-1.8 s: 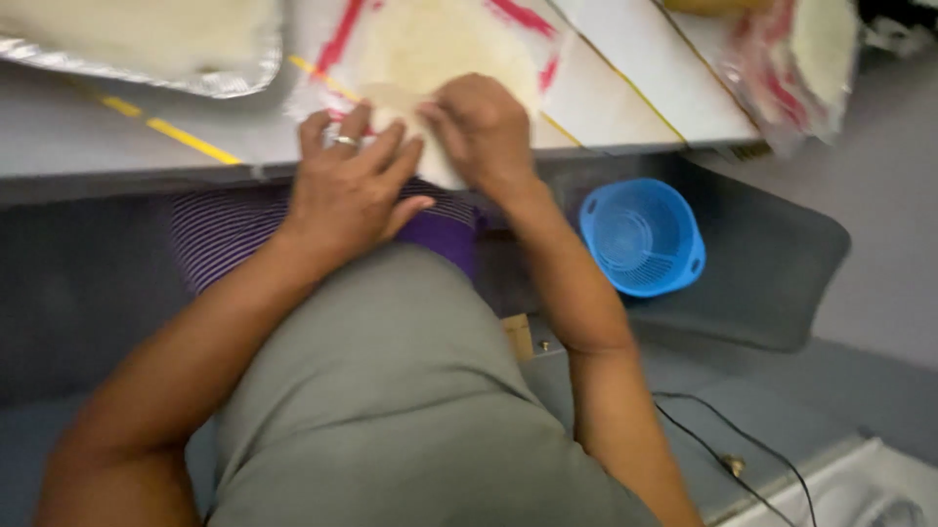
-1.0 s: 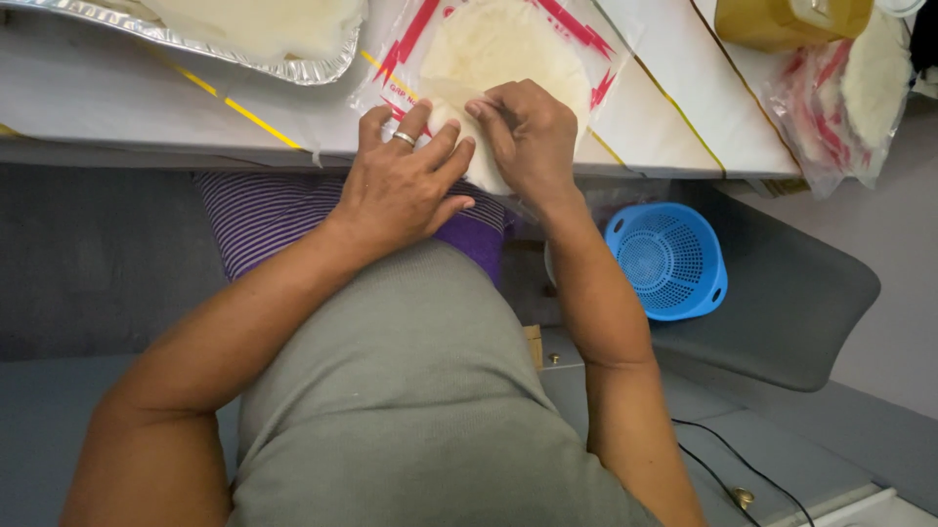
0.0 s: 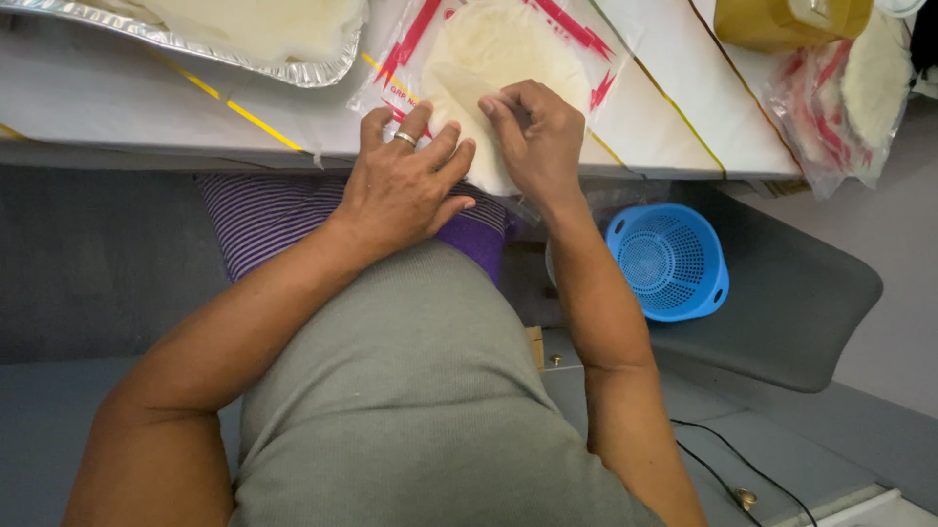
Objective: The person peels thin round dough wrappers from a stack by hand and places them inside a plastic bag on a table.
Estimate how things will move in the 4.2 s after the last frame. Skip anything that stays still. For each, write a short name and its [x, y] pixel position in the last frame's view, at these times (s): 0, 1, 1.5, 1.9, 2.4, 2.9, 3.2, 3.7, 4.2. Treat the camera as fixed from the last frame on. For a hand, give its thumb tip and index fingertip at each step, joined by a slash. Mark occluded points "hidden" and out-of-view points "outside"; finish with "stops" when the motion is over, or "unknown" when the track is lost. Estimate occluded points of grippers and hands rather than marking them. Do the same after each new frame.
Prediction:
thin round dough wrapper: [501, 67] [504, 71] [511, 89] stops
stack of round dough wrappers: [487, 111] [499, 108] [507, 111] stops
left hand: [469, 204]/[467, 141] [489, 211]/[494, 162] [488, 214]/[496, 162] [491, 216]/[502, 158] [520, 173]/[531, 128] [517, 148]/[508, 159] [513, 143]/[511, 148] [523, 146]/[515, 150] [524, 151]/[517, 160]
right hand: [488, 99]/[497, 109] [517, 132]/[529, 131] [516, 190]/[564, 132] [514, 175]/[546, 139] [547, 157]/[549, 160] [540, 179]/[586, 148] stops

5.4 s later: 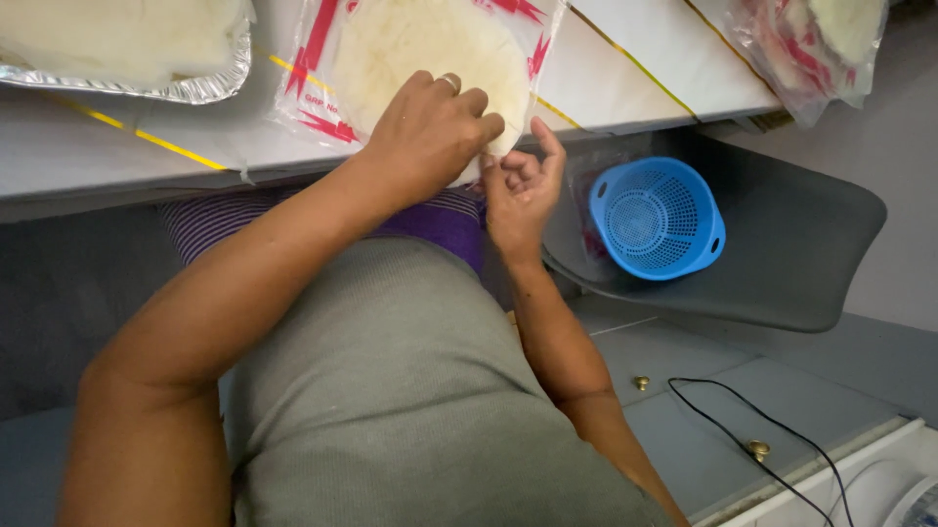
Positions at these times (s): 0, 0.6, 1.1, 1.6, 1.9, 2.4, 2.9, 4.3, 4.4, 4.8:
thin round dough wrapper: [434, 59] [433, 61] [432, 60] [429, 59] [417, 60] [413, 58] [413, 48] [402, 35] stops
stack of round dough wrappers: [434, 85] [433, 88] [432, 90] [430, 92] [417, 102] [413, 103] [411, 102] [403, 98] stops
left hand: [474, 134]/[468, 138] [476, 145]/[474, 144] [487, 135]/[462, 139] [465, 145]/[459, 131] [398, 243]/[389, 244] [323, 443]/[289, 457] [412, 270]/[399, 258] [390, 162]/[361, 123] [390, 161]/[360, 125] [390, 158]/[355, 135]
right hand: [489, 154]/[534, 123] [487, 163]/[530, 130] [481, 169]/[522, 135] [467, 139]/[477, 126] [441, 126]/[450, 122] [415, 126]/[424, 120] [420, 110]/[433, 113] [387, 94]/[403, 92] [387, 86]/[405, 90] [394, 78]/[406, 87]

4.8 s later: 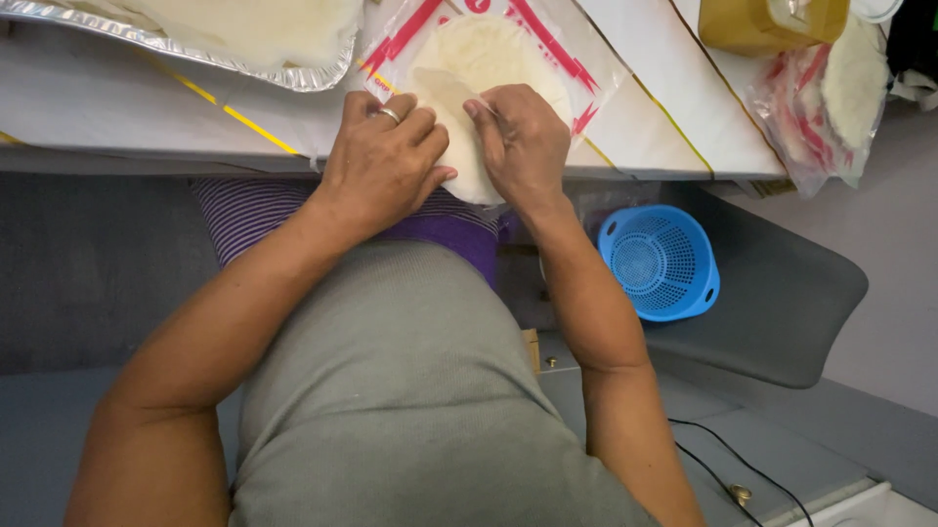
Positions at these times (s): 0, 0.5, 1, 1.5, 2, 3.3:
thin round dough wrapper: [487, 64] [483, 64] [483, 63] [482, 61] [485, 61] [512, 90]
stack of round dough wrappers: [475, 120] [472, 121] [472, 121] [472, 120] [472, 121] [485, 137]
left hand: [452, 171]/[428, 145] [455, 174]/[427, 146] [459, 177]/[445, 122] [459, 177]/[443, 129] [460, 177]/[441, 130] [489, 108]/[466, 97]
right hand: [474, 100]/[481, 109] [477, 97]/[486, 108] [458, 96]/[476, 106] [470, 86]/[479, 98] [474, 92]/[484, 93] [502, 162]/[529, 141]

